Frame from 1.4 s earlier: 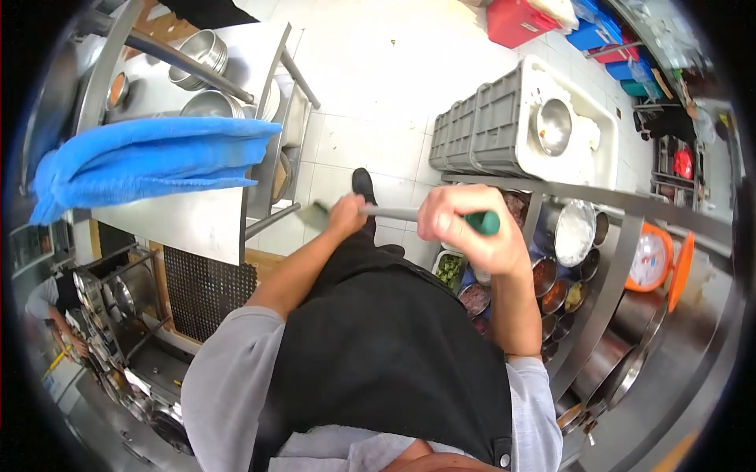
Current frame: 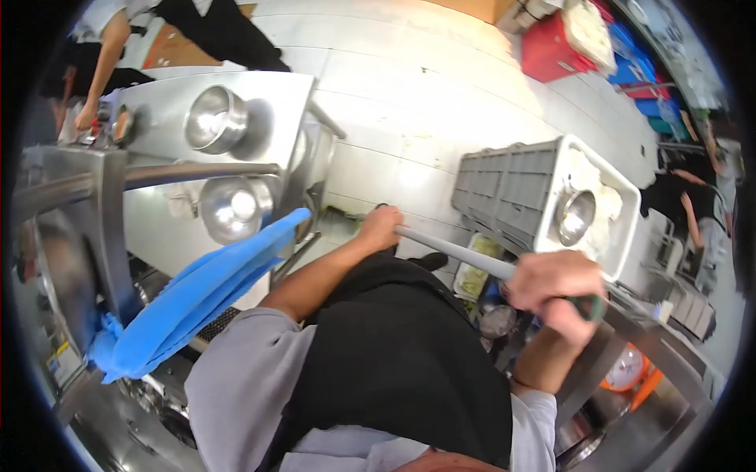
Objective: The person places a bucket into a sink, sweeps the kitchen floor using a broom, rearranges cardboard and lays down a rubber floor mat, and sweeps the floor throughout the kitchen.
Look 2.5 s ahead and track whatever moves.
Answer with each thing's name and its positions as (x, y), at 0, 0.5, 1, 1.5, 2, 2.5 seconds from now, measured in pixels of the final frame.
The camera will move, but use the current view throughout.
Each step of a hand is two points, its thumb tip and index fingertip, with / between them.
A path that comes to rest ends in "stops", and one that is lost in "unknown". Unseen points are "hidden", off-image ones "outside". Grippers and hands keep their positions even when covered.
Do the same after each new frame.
green broom with gray handle: (428, 241) (417, 240) (471, 356) (457, 221) (518, 217) (535, 158)
left hand: (407, 222)/(398, 221) (418, 181)/(411, 182) (450, 306)/(451, 302) (444, 198)/(436, 188) (484, 222)/(486, 215) (490, 163)/(489, 161)
right hand: (536, 329)/(524, 311) (419, 404)/(434, 394) outside/(487, 466) (532, 391)/(533, 363) (632, 394)/(629, 338) (696, 278)/(672, 255)

